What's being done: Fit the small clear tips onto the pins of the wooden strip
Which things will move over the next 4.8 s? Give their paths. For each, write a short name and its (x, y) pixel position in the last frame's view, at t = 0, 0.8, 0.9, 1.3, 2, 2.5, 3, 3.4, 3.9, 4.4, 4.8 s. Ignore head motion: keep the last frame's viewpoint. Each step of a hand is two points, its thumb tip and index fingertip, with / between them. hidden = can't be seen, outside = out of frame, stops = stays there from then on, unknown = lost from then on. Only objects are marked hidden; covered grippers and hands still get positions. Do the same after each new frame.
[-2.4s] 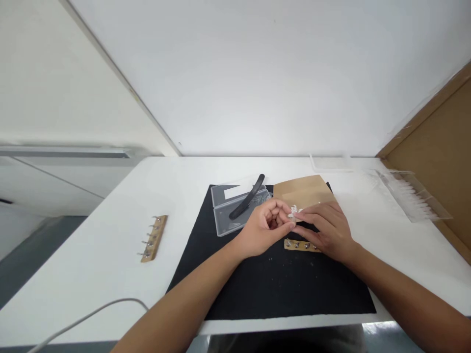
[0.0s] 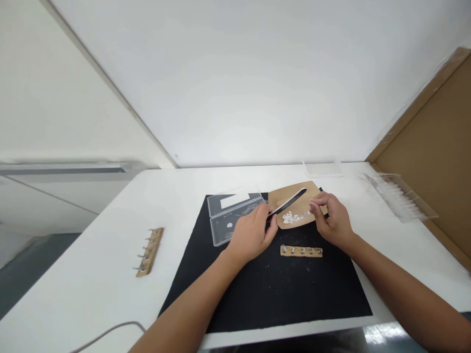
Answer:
black nail file: (286, 205) (295, 212) (295, 212) (293, 211) (292, 211) (291, 211) (289, 212) (289, 209) (287, 210) (290, 217) (292, 206)
small clear nail tip: (311, 203) (308, 208) (308, 208) (303, 207) (301, 209) (301, 208) (296, 211) (297, 204) (295, 203) (294, 207) (311, 200)
left hand: (272, 217)/(273, 214) (286, 224)/(286, 221) (285, 225)/(287, 217) (286, 224)/(286, 215) (285, 224)/(285, 216) (285, 225)/(284, 223) (285, 224)/(285, 226) (283, 223)/(283, 226) (283, 223)/(284, 225) (287, 225)/(288, 225) (284, 222)/(286, 214)
right hand: (312, 205)/(313, 207) (310, 209)/(310, 210) (309, 208)/(309, 208) (305, 207)/(307, 212) (303, 209)/(309, 215) (304, 206)/(309, 214) (298, 208)/(304, 216) (296, 206)/(303, 215) (295, 204)/(302, 214) (300, 203)/(306, 212) (311, 201)/(318, 204)

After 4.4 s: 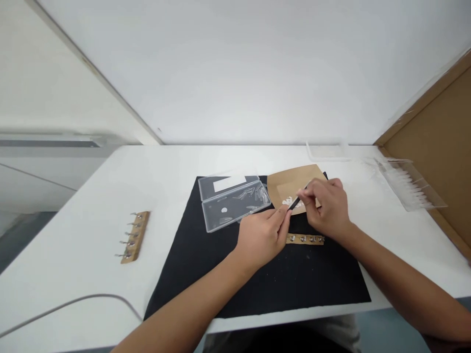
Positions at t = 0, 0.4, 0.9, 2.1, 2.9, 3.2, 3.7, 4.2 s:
black nail file: (294, 204) (297, 193) (298, 190) (299, 195) (296, 192) (296, 194) (296, 199) (295, 195)
small clear nail tip: (298, 193) (318, 186) (324, 181) (300, 208) (290, 212) (294, 209) (305, 196) (307, 193)
left hand: (290, 213)/(290, 212) (286, 209)/(288, 200) (284, 205)/(284, 188) (292, 213)/(295, 208) (288, 212)/(287, 208) (285, 211)/(289, 208) (287, 210)/(290, 196) (285, 209)/(288, 195)
right hand: (306, 188)/(312, 199) (319, 187)/(327, 190) (325, 185)/(329, 192) (302, 207)/(306, 209) (294, 215)/(296, 216) (298, 211)/(299, 214) (306, 197)/(308, 199) (309, 196)/(307, 200)

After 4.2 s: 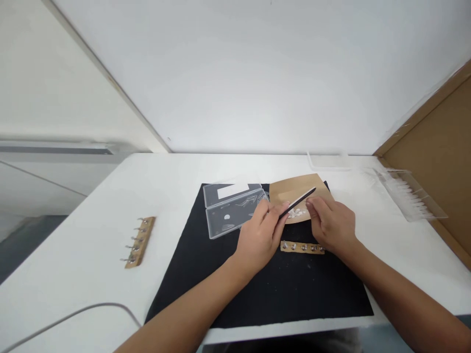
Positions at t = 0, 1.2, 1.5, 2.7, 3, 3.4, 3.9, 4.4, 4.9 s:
black nail file: (295, 203) (296, 197) (299, 203) (295, 203) (295, 202) (296, 200) (295, 199) (292, 195) (254, 194)
left hand: (285, 216)/(288, 203) (283, 213)/(289, 204) (286, 215)/(290, 212) (287, 217)/(291, 206) (287, 216)/(291, 206) (287, 214)/(292, 207) (287, 214)/(293, 210) (280, 209)/(280, 199) (254, 196)/(249, 192)
right hand: (309, 204)/(307, 208) (313, 202)/(311, 202) (311, 203)/(310, 205) (304, 203)/(305, 208) stops

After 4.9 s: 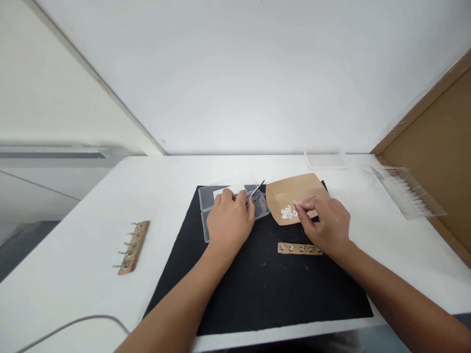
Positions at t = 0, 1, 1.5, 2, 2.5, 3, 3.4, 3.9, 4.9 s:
small clear nail tip: (295, 204) (289, 222) (292, 227) (294, 231) (292, 233) (287, 233) (279, 247) (286, 252) (290, 250)
left hand: (249, 198)/(245, 193) (290, 221)/(290, 222) (293, 229)/(293, 231) (295, 231)/(292, 237) (294, 233)/(287, 242) (285, 234)/(287, 237) (270, 246)/(272, 251) (284, 254)/(278, 260) (287, 256)/(280, 257)
right hand: (298, 203)/(303, 209) (292, 224)/(300, 231) (289, 233)/(299, 232) (289, 240)/(296, 226) (290, 238)/(293, 226) (291, 260)/(304, 238) (289, 265)/(303, 242) (287, 263)/(302, 242) (287, 260)/(299, 242)

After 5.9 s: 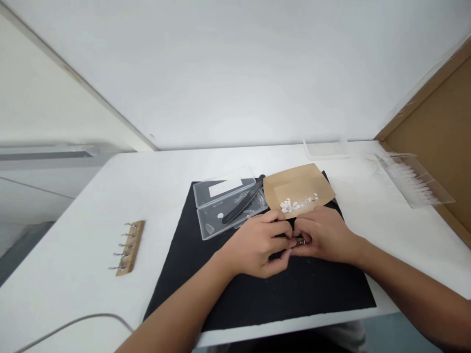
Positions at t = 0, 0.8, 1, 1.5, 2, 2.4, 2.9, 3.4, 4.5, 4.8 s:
small clear nail tip: hidden hidden hidden hidden hidden hidden (251, 205) (269, 198) (294, 219) (293, 221)
left hand: (290, 250)/(297, 250) (293, 250)/(293, 254) (292, 243)/(292, 246) (253, 201)/(250, 205) (247, 211)/(250, 211) (251, 210)/(253, 211) (249, 203)/(249, 208) (269, 199)/(269, 198) (293, 222)/(293, 220) (294, 223)/(295, 216)
right hand: (288, 249)/(304, 240) (292, 244)/(304, 239) (290, 247)/(303, 239) (286, 261)/(298, 234) (294, 242)/(301, 229) (294, 240)/(302, 232) (294, 237)/(303, 232) (298, 221)/(299, 223) (296, 219)/(295, 218) (295, 220)/(295, 218)

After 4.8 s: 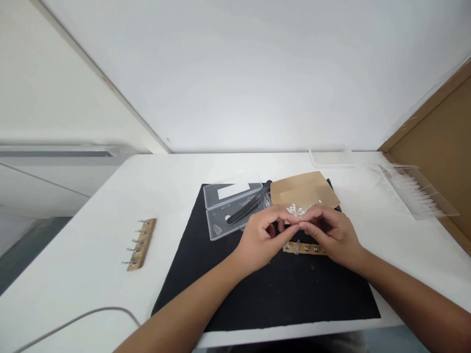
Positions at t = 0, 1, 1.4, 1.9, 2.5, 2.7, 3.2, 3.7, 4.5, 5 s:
black nail file: (250, 204) (250, 204) (255, 199) (267, 191) (288, 199) (294, 203) stops
small clear nail tip: (299, 225) (303, 223) (308, 208) (310, 200) (307, 204) (306, 202) (303, 200) (301, 203) (295, 209) (297, 207)
left hand: (301, 226)/(301, 220) (295, 225)/(306, 217) (255, 204)/(251, 204) (262, 195)/(260, 193) (275, 206)/(284, 195) (284, 213)/(291, 201) (286, 214)/(289, 209) stops
right hand: (301, 224)/(301, 222) (304, 223)/(305, 226) (310, 209)/(312, 213) (313, 202)/(314, 207) (308, 204)/(313, 210) (309, 204)/(313, 210) (305, 202)/(311, 213) (306, 201)/(313, 213) (301, 203)/(307, 215) (304, 201)/(311, 213)

